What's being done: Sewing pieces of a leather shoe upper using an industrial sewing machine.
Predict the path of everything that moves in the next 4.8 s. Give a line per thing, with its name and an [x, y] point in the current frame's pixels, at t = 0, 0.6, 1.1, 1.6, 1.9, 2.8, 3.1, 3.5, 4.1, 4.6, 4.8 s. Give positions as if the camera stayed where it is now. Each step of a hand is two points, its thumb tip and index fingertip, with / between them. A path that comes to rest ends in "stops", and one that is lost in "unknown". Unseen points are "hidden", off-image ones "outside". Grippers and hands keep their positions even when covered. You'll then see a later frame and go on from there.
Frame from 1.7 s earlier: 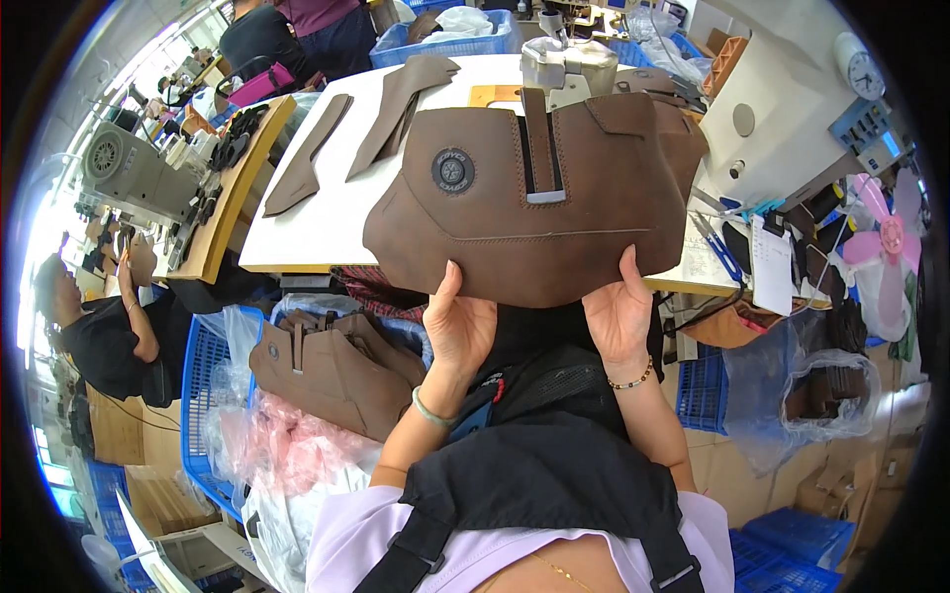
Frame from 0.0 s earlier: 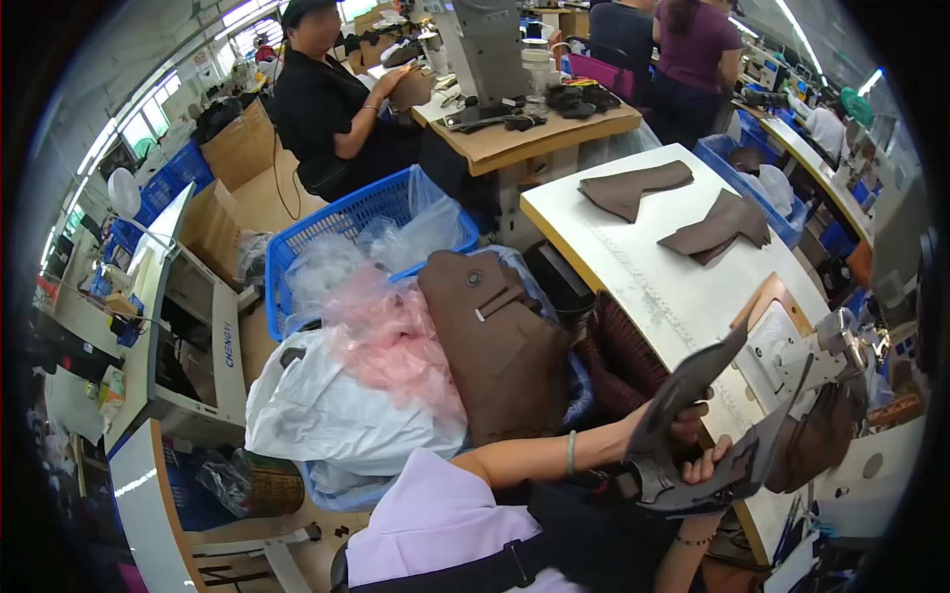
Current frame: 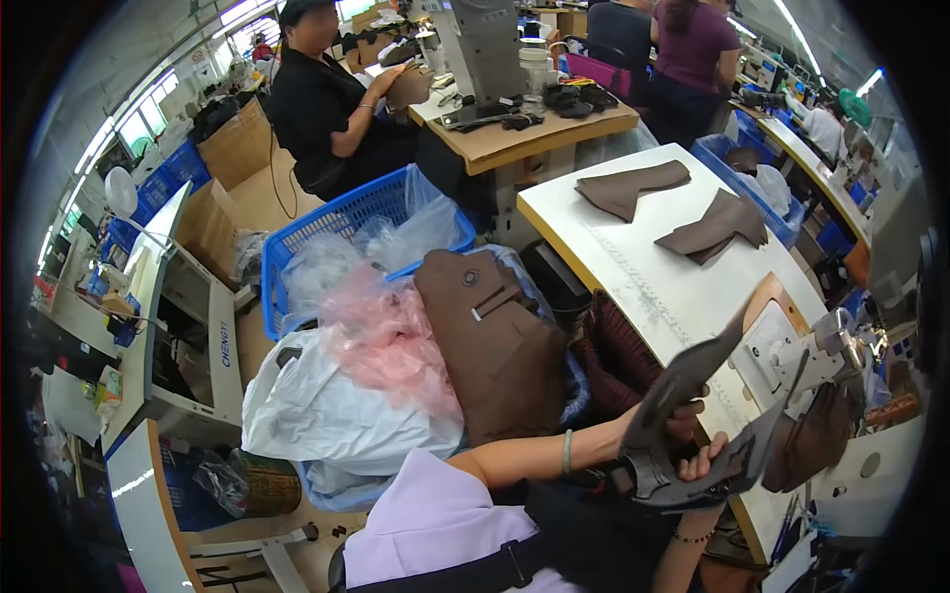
stitched brown leather shoe upper with round badge: [695, 437] [666, 296] [664, 307] [666, 306] [674, 316] [655, 304] [653, 301] [672, 313] stops
left hand: [678, 384]/[703, 393] [613, 304]/[635, 293] [604, 308]/[611, 295] [598, 297]/[604, 283] [604, 302]/[607, 286] [608, 306]/[602, 281] [609, 309]/[598, 281] [593, 305]/[605, 290] stops
right hand: [730, 447]/[711, 453] [742, 381]/[737, 353] [720, 390]/[723, 361] [715, 382]/[722, 358] [716, 387]/[722, 364] [718, 383]/[728, 362] [719, 383]/[729, 363] [713, 388]/[725, 366] stops

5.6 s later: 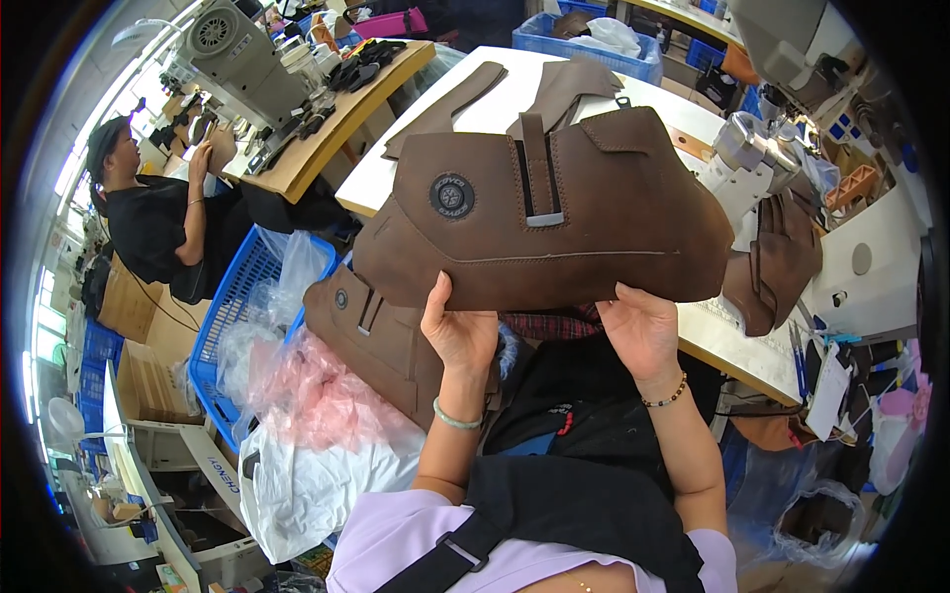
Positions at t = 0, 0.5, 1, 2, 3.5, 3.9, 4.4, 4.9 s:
stitched brown leather shoe upper with round badge: [542, 230] [542, 232] [543, 224] [393, 273] [369, 308] stops
long curved brown leather panel: [568, 86] [568, 86] [568, 86] [568, 86] [565, 88] [559, 94] [608, 106] [631, 181]
brown leather shoe upper piece with round badge: [775, 264] [775, 264] [775, 264] [775, 264] [765, 271] [766, 290] [770, 278] [811, 290]
left hand: [439, 279]/[448, 244] [438, 280]/[446, 247] [437, 274]/[447, 241] [275, 261]/[293, 240] [559, 104]/[530, 85] [563, 112]/[538, 89] [633, 138]/[600, 88] [645, 191]/[613, 192]
right hand: [621, 286]/[631, 243] [623, 290]/[626, 245] [619, 285]/[625, 239] [632, 334]/[616, 332] [805, 209]/[816, 202] [785, 184]/[790, 170] [798, 180]/[806, 176] [871, 226]/[884, 222]

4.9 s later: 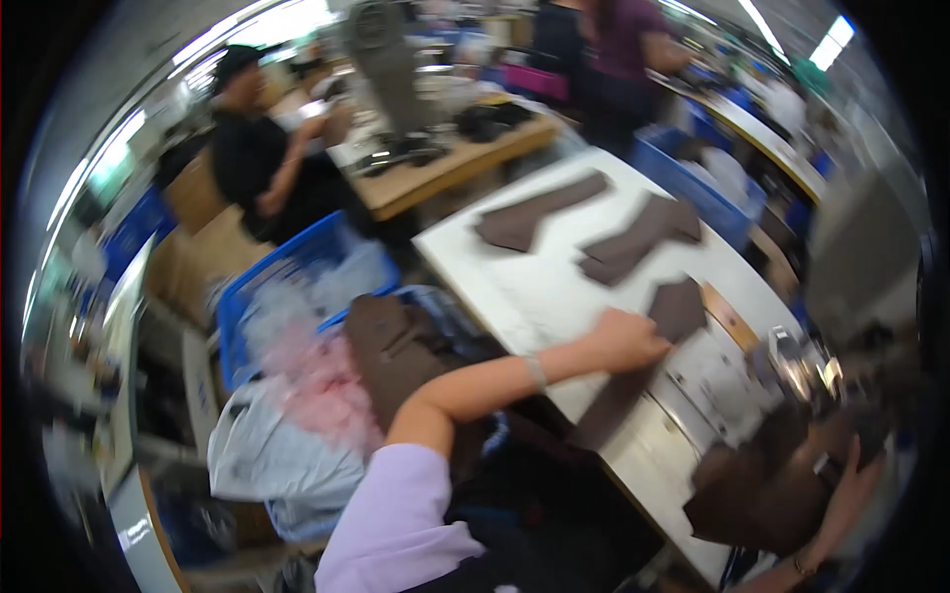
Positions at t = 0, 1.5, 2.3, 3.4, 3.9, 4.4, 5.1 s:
long curved brown leather panel: [653, 344] [750, 418] [754, 401] [821, 428] [826, 430] [800, 405] [801, 407]
brown leather shoe upper piece with round badge: [779, 482] [729, 458] [744, 449] [758, 447] [759, 449] [754, 452] [757, 457]
left hand: [665, 352]/[639, 340] [747, 342]/[749, 319] [741, 331]/[737, 305] [693, 378]/[763, 369] [714, 378]/[762, 368] [707, 389]/[752, 377] [704, 391]/[759, 381]
right hand: [859, 442]/[876, 439] [752, 418]/[766, 391] [757, 422]/[766, 404] [792, 392]/[774, 388] [790, 385]/[782, 387] [782, 400]/[784, 390] [783, 403]/[785, 386]

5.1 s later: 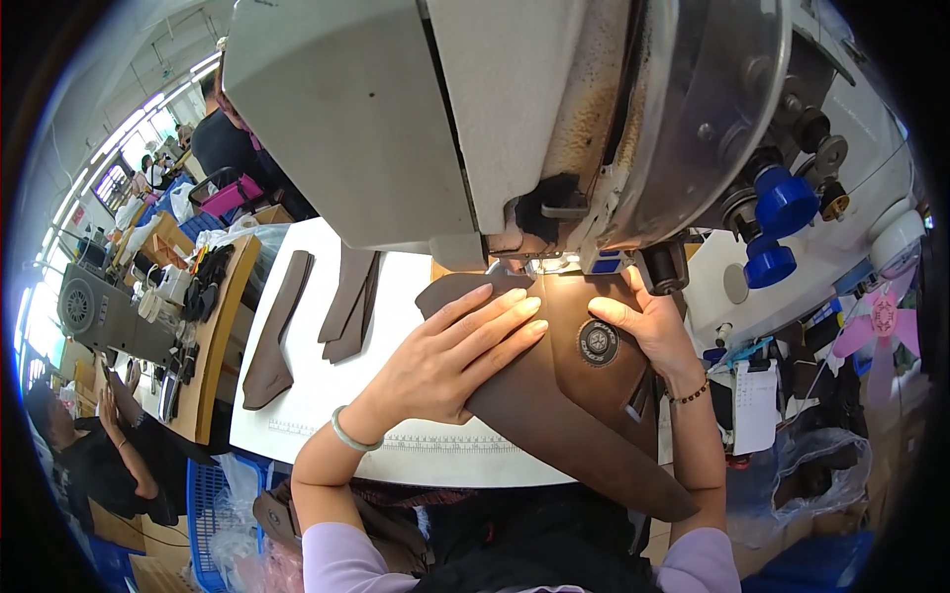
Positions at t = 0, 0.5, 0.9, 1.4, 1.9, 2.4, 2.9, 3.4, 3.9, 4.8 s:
right hand: [594, 305]/[586, 282] [593, 296]/[586, 272] [595, 304]/[587, 275] [593, 304]/[587, 273] [591, 305]/[589, 276] [591, 305]/[594, 285] [593, 300]/[587, 277] [589, 300]/[584, 271] [589, 300]/[587, 269] [605, 353]/[568, 310]

